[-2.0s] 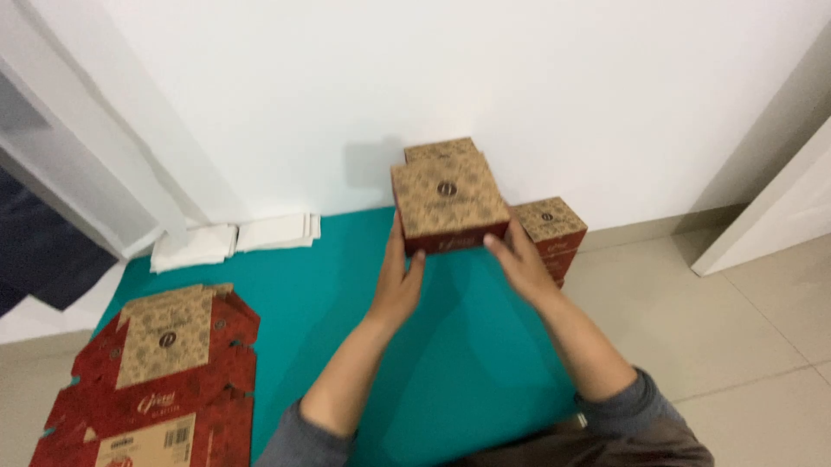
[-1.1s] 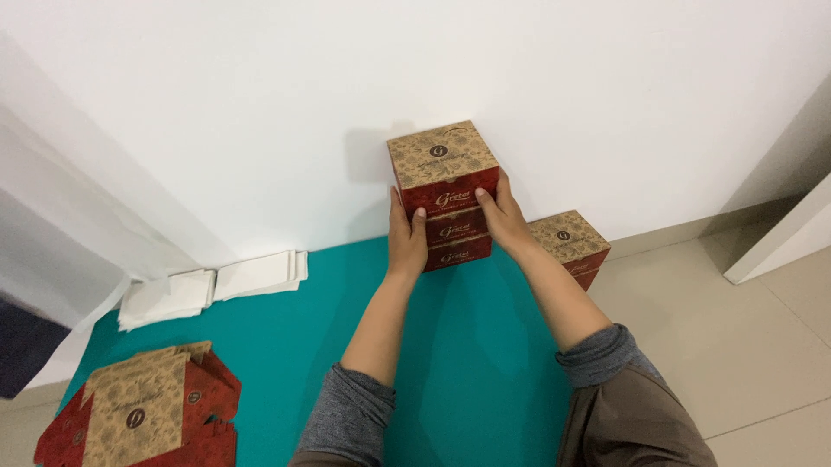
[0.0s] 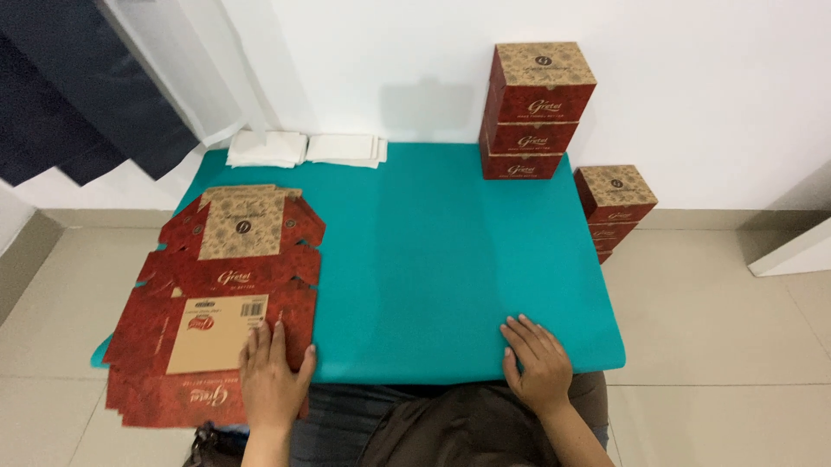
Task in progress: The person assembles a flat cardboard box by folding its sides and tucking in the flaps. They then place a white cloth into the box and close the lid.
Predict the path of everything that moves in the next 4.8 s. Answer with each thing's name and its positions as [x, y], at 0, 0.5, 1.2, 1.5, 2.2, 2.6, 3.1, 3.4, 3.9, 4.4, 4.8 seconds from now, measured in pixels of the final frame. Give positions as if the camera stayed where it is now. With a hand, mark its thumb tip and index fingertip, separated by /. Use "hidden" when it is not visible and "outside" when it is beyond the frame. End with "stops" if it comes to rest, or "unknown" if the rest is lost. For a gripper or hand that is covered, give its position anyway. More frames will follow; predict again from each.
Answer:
flat die-cut cardboard box blank: [226, 293] [228, 294] [202, 199] [356, 220] [417, 265] [421, 270] [436, 264] [440, 252] [438, 253] stops
left hand: [311, 350]/[278, 323] [285, 335]/[279, 344] [110, 228]/[114, 249] [240, 242]/[230, 231] [358, 291]/[347, 282] [336, 303]/[321, 279] [344, 305]/[352, 282] [438, 355]/[444, 331] [470, 361]/[470, 326] [473, 365]/[474, 334] [472, 365]/[474, 334]
right hand: [508, 347]/[501, 328] [508, 346]/[503, 328] [511, 348]/[506, 331] [511, 348]/[507, 331] [511, 348]/[506, 333] [509, 350]/[508, 327] [517, 345]/[525, 321] [498, 346]/[512, 317] [487, 370]/[484, 340] [468, 353]/[479, 308] [477, 370]/[485, 324]

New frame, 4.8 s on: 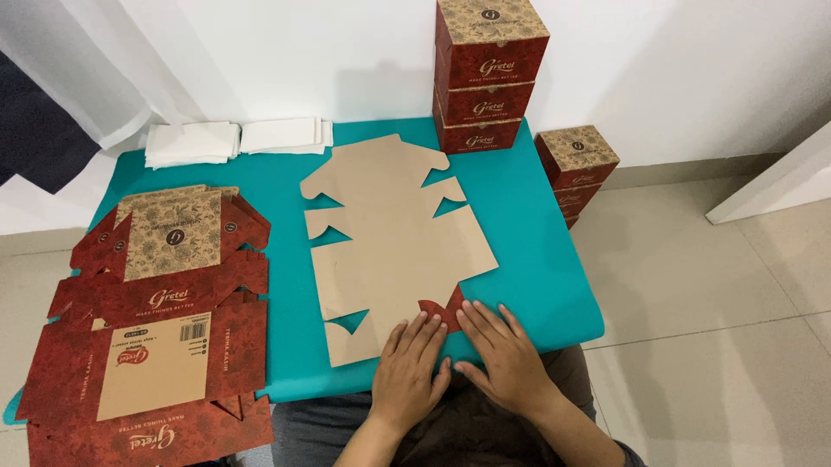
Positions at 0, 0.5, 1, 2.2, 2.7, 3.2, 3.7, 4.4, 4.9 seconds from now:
flat die-cut cardboard box blank: [395, 246] [396, 247] [398, 245] [400, 236] [397, 242] [402, 251] [404, 266] [396, 253] [394, 253]
left hand: [449, 359]/[447, 326] [439, 351]/[433, 327] [403, 391]/[408, 382] [395, 349]/[383, 301] [363, 350]/[338, 314] [383, 379]/[367, 330] [367, 373]/[363, 360] [400, 350]/[401, 311] [366, 359]/[354, 319]
right hand: [454, 364]/[457, 313] [452, 332]/[467, 312] [484, 324]/[481, 300] [415, 391]/[407, 341] [472, 343]/[476, 294] [473, 351]/[476, 298] [486, 336]/[489, 321] [415, 350]/[409, 308] [460, 346]/[467, 294]

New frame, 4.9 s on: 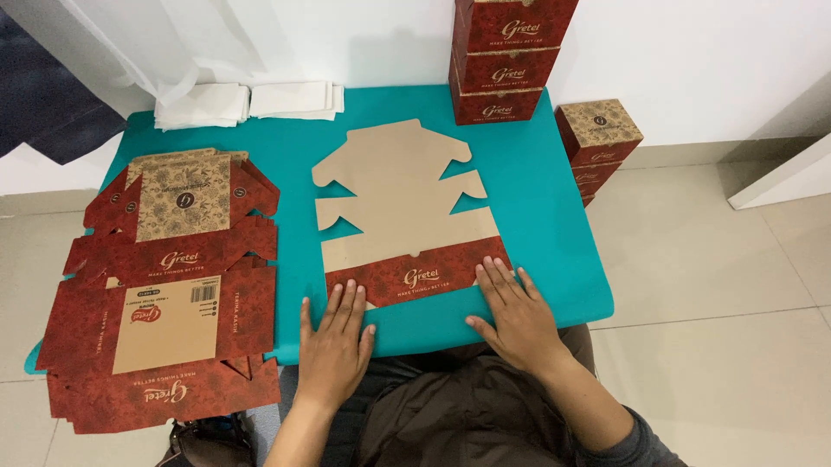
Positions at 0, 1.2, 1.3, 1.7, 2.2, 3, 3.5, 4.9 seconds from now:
flat die-cut cardboard box blank: [405, 223] [393, 239] [392, 238] [394, 235] [394, 236] [415, 224] [420, 225] [399, 303]
left hand: [374, 327]/[364, 288] [432, 331]/[423, 279] [431, 333]/[431, 276] [432, 331]/[431, 278] [415, 324]/[407, 319] [357, 321]/[341, 285] [406, 322]/[402, 270] [324, 237]/[335, 229]
right hand: [468, 318]/[478, 267] [454, 326]/[444, 272] [451, 341]/[437, 284] [440, 271]/[435, 221] [440, 356]/[434, 298] [457, 323]/[474, 274] [460, 324]/[475, 275] [522, 269]/[530, 227]

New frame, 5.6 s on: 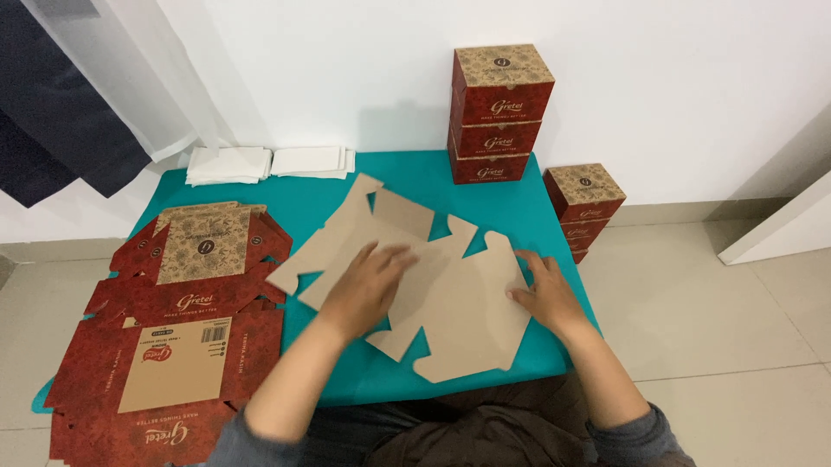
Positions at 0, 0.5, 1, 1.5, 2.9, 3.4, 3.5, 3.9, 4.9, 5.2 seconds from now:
flat die-cut cardboard box blank: [409, 279] [386, 294] [381, 285] [401, 278] [402, 278] [400, 277] [398, 276] [398, 273] [392, 256] [396, 256]
left hand: [397, 275]/[417, 256] [382, 390]/[367, 347] [408, 394]/[408, 349] [427, 377]/[437, 344] [431, 388]/[434, 323] [429, 388]/[437, 335] [426, 386]/[432, 343] [403, 389]/[408, 374] [406, 379]/[398, 338] [378, 379]/[365, 344]
right hand: [513, 295]/[518, 253] [469, 354]/[481, 315] [475, 321]/[483, 294] [455, 320]/[450, 283] [460, 408]/[458, 355] [449, 370]/[450, 312] [449, 381]/[451, 318] [461, 384]/[458, 369] [424, 393]/[433, 338] [450, 382]/[459, 332]

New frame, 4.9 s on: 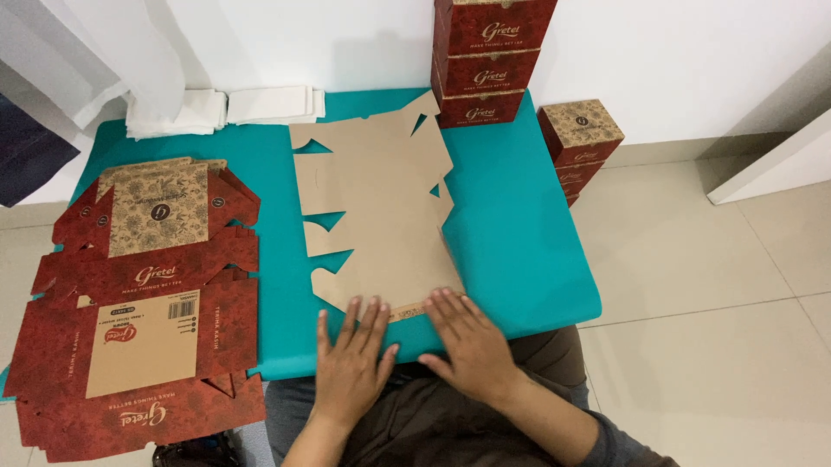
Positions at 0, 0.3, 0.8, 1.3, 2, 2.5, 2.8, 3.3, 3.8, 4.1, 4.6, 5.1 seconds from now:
flat die-cut cardboard box blank: [375, 217] [381, 216] [388, 218] [389, 217] [391, 221] [394, 219] [392, 217] [391, 215] [405, 262] [397, 263] [425, 257] [423, 256]
left hand: [398, 346]/[388, 305] [368, 348]/[352, 313] [374, 342]/[372, 305] [367, 312]/[372, 276] [332, 285]/[314, 255] [346, 274]/[363, 239] [353, 245]/[361, 210] [355, 256]/[353, 251] [429, 351]/[442, 311] [424, 353]/[445, 322] [445, 331]/[463, 307] [446, 340]/[465, 306]
right hand: [418, 359]/[425, 302] [444, 347]/[452, 296] [457, 340]/[466, 292] [450, 349]/[456, 296] [451, 341]/[457, 293] [451, 340]/[458, 292] [449, 340]/[457, 291] [502, 286]/[496, 276] [529, 221]/[513, 210] [462, 244]/[447, 211] [530, 290]/[551, 235] [545, 258]/[558, 228]

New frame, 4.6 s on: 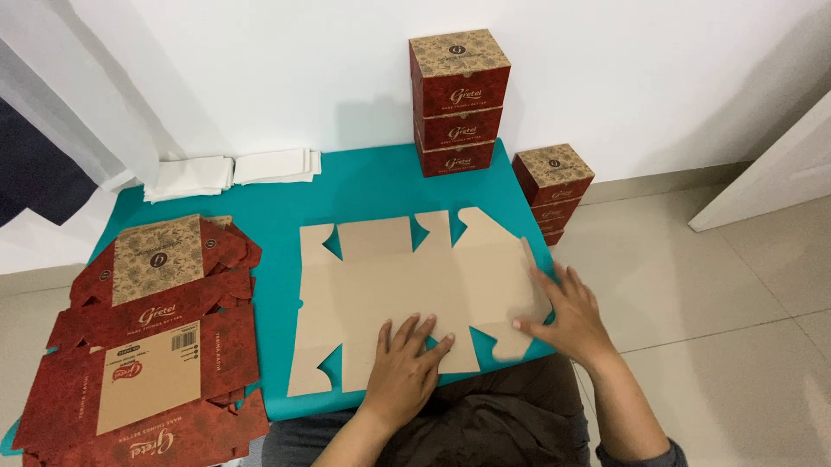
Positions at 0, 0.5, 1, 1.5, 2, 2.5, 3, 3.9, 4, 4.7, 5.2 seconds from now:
flat die-cut cardboard box blank: [415, 293] [413, 293] [395, 298] [381, 300] [381, 298] [380, 299] [389, 303] [387, 293] [387, 294] [389, 298] [348, 326]
left hand: [437, 364]/[453, 339] [438, 372]/[454, 337] [439, 371]/[453, 339] [407, 375]/[406, 371] [416, 368]/[416, 334] [393, 354]/[377, 315] [359, 384]/[367, 346] [365, 350]/[341, 314] [362, 353]/[358, 318] [360, 354]/[362, 325] [394, 332]/[401, 319]
right hand: [516, 320]/[532, 267] [528, 289]/[538, 260] [486, 275]/[490, 246] [407, 345]/[406, 306] [446, 325]/[437, 277] [419, 368]/[429, 295] [441, 326]/[443, 305] [382, 367]/[385, 333] [408, 369]/[403, 329] [418, 315]/[422, 261] [434, 330]/[423, 311]

